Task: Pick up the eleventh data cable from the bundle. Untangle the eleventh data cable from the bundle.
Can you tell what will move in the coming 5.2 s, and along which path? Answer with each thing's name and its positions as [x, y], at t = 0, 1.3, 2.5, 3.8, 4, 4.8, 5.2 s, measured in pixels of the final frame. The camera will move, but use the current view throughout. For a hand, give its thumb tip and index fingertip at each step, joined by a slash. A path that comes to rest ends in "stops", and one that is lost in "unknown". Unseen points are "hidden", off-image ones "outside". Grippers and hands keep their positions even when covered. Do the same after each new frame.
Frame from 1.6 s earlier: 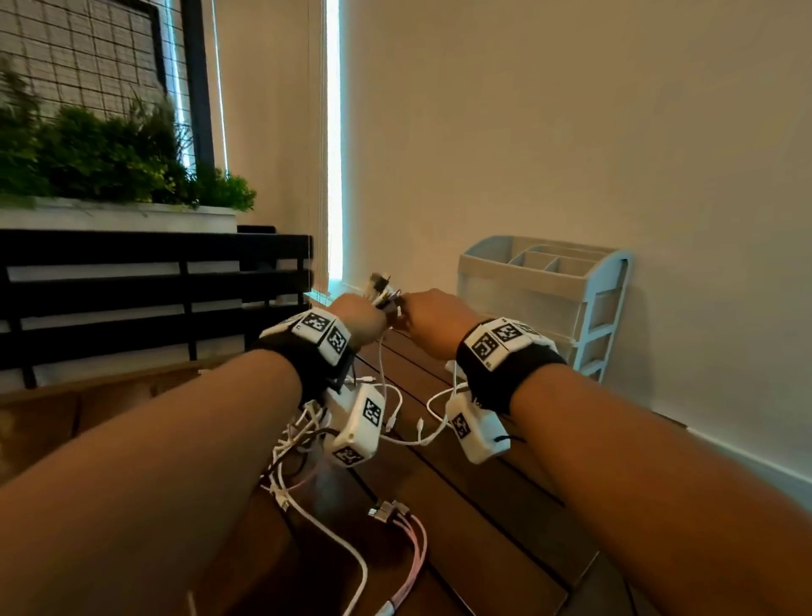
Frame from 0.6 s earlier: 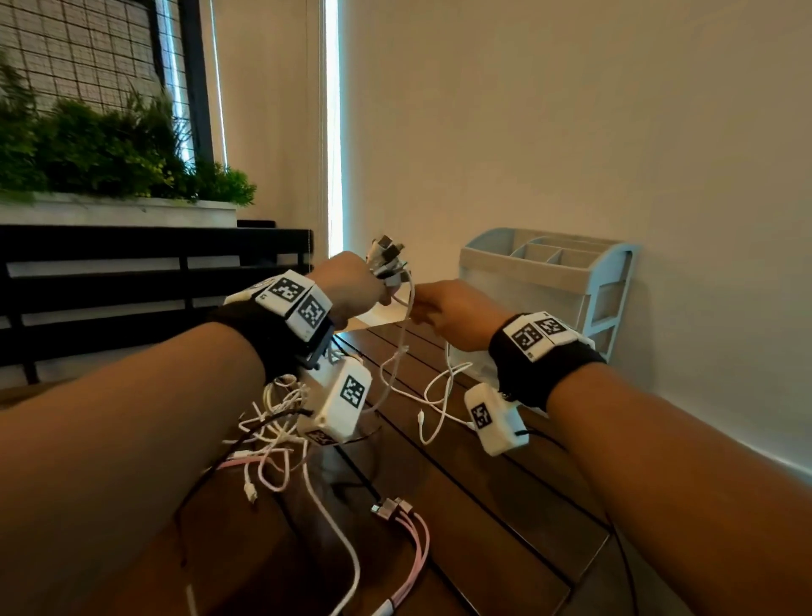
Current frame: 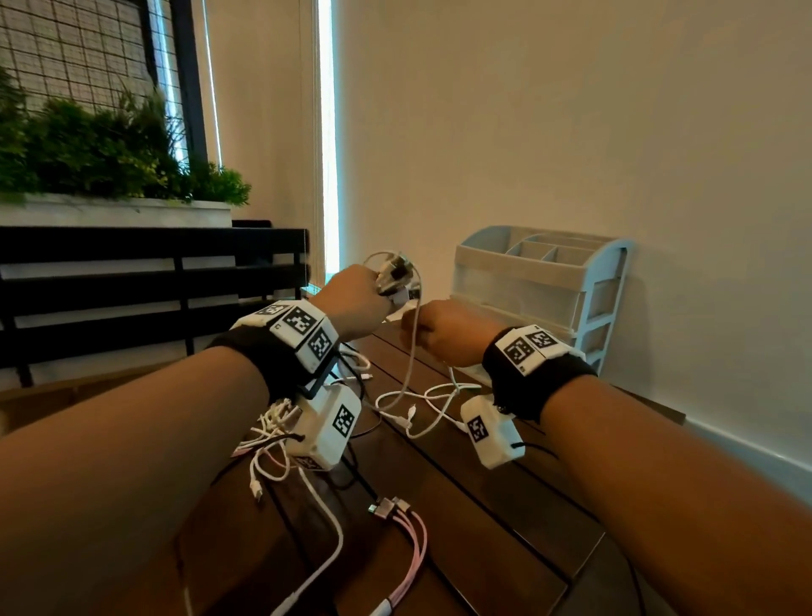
bundle of data cables: [362, 333] [281, 388] [281, 312] [399, 362] [400, 357] [400, 362] [397, 374]
short white data cable: [434, 406] [468, 470] [468, 470] [466, 388] [469, 386] [461, 408] [464, 416]
left hand: [397, 298]/[387, 315] [300, 383]/[284, 376] [332, 243]/[321, 241] [433, 330]/[423, 349] [445, 315]/[426, 339] [448, 332]/[431, 347] [437, 347]/[434, 348]
right hand: [414, 330]/[406, 338] [504, 311]/[506, 321] [382, 366]/[367, 340] [436, 350]/[433, 346] [445, 324]/[448, 324] [440, 278]/[433, 272] [425, 274]/[404, 276]

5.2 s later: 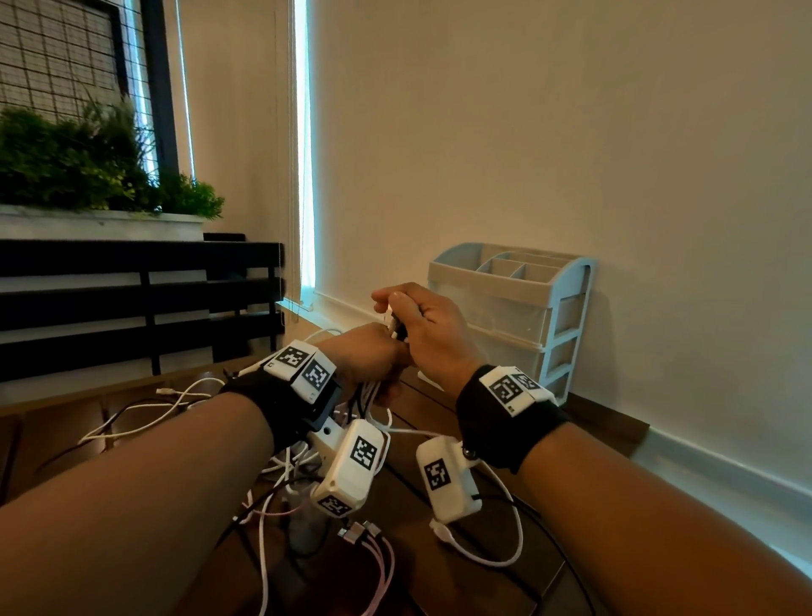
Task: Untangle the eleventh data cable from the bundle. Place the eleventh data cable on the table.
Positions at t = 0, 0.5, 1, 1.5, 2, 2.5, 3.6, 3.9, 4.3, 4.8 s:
bundle of data cables: [368, 394] [379, 347] [373, 275] [366, 342] [372, 277] [331, 321] [362, 334] [361, 338] [363, 307] [363, 347]
left hand: [409, 365]/[406, 366] [424, 261]/[390, 290] [324, 165]/[311, 221] [370, 223]/[349, 270] [282, 173]/[270, 232] [331, 202]/[302, 249] [366, 335]/[362, 318] [350, 312]/[352, 313] [336, 292]/[335, 280] [325, 346]/[326, 342]
right hand: [396, 293]/[375, 295] [354, 367]/[346, 343] [424, 287]/[425, 282] [340, 342]/[346, 279] [461, 266]/[456, 261] [318, 353]/[324, 256] [365, 301]/[369, 302] [361, 346]/[358, 308] [361, 301]/[380, 275] [398, 340]/[403, 326]

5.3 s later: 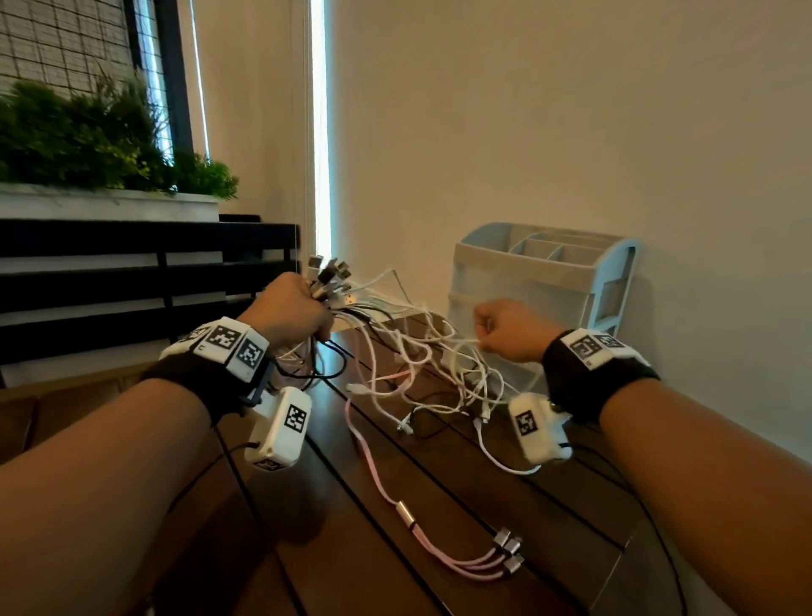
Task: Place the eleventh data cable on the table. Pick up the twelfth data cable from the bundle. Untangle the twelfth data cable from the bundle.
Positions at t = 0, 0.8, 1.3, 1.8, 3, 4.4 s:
bundle of data cables: [387, 343] [383, 343] [381, 344] [369, 324] [340, 311] [357, 334]
left hand: [328, 339]/[321, 332] [324, 328]/[326, 324] [334, 323]/[335, 321] [334, 324]/[335, 315] [302, 301]/[295, 300] [295, 307]/[290, 298]
right hand: [483, 337]/[481, 339] [477, 326]/[466, 326] [401, 329]/[420, 292] [394, 346]/[388, 346] [333, 329]/[334, 265] [428, 373]/[437, 368]

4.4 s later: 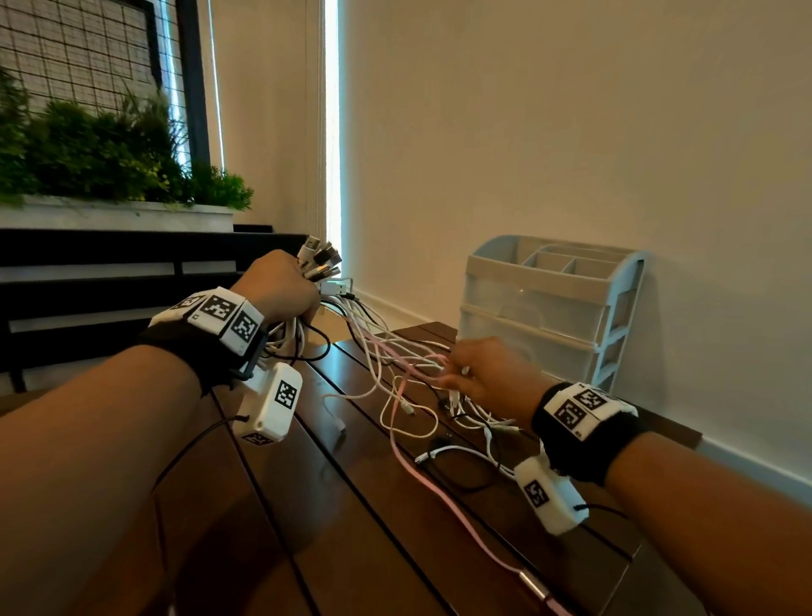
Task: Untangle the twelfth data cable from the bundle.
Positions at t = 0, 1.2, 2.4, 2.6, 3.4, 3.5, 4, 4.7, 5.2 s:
bundle of data cables: [368, 343] [374, 356] [374, 334] [364, 331] [349, 361] [353, 357] [351, 305] [356, 319] [343, 334]
left hand: [310, 317]/[305, 308] [297, 315]/[290, 308] [349, 339]/[350, 329] [333, 339]/[333, 327] [346, 389]/[344, 370] [337, 375]/[333, 365] [276, 326]/[261, 315] [344, 325]/[339, 315] [266, 346]/[254, 335]
right hand: [436, 382]/[445, 377] [484, 359]/[504, 365] [343, 362]/[349, 301] [359, 346]/[373, 339] [355, 375]/[363, 369] [378, 375]/[376, 366] [455, 310]/[471, 304] [345, 355]/[346, 266] [443, 348]/[446, 352]

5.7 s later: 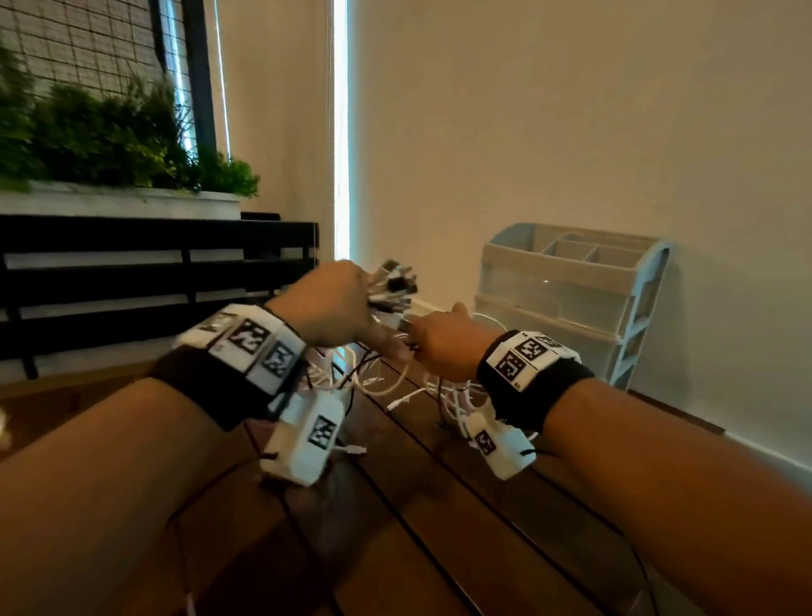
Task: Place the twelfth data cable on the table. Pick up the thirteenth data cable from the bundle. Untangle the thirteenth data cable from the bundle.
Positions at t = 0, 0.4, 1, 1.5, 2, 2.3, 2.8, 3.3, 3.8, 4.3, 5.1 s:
bundle of data cables: [387, 337] [398, 346] [394, 336] [396, 343] [390, 348] [391, 344] [392, 344] [391, 345] [390, 351] [391, 343] [373, 312]
left hand: [412, 362]/[363, 331] [387, 356]/[385, 348] [384, 335]/[368, 333] [371, 322]/[351, 323] [358, 323]/[344, 325] [378, 323]/[360, 322] [368, 325]/[350, 324] [356, 325]/[340, 321] [362, 330]/[346, 320] [358, 314]/[345, 311] [319, 304]/[308, 293]
right hand: [416, 347]/[408, 342] [413, 360]/[412, 344] [455, 356]/[450, 336] [491, 329]/[521, 336] [514, 343]/[529, 345] [437, 316]/[440, 316] [505, 317]/[495, 313] [541, 343]/[527, 338] [481, 337]/[487, 347] [501, 337]/[516, 334] [484, 343]/[488, 353]

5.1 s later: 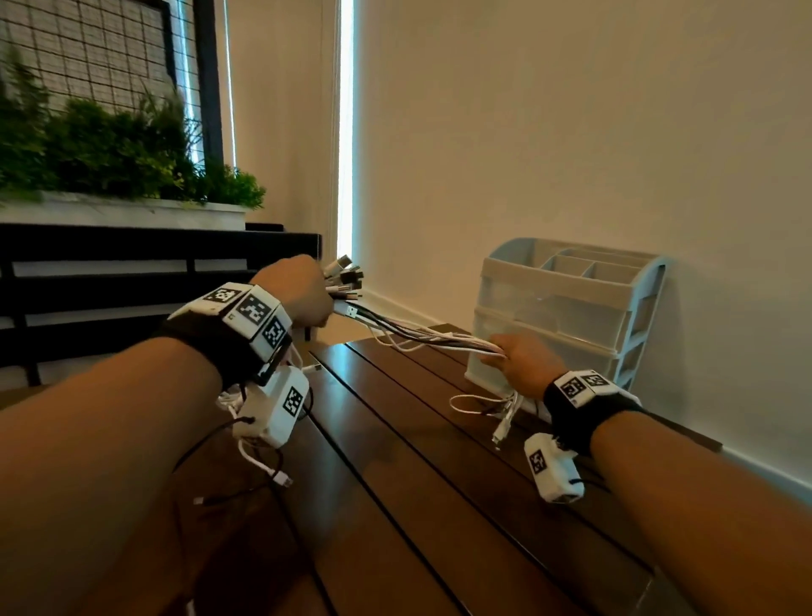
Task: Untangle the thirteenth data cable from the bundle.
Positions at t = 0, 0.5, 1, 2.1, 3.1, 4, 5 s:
bundle of data cables: [374, 324] [389, 352] [388, 357] [336, 352] [350, 381] [369, 376] [372, 373]
left hand: [322, 315]/[311, 305] [339, 335]/[334, 337] [357, 349]/[345, 346] [355, 289]/[348, 291] [357, 368]/[355, 362] [377, 378]/[372, 373] [389, 366]/[384, 366]
right hand: [483, 356]/[487, 365] [481, 405]/[479, 374] [458, 378]/[447, 315] [305, 389]/[311, 326] [340, 296]/[335, 289] [384, 287]/[354, 289] [400, 280]/[365, 290]

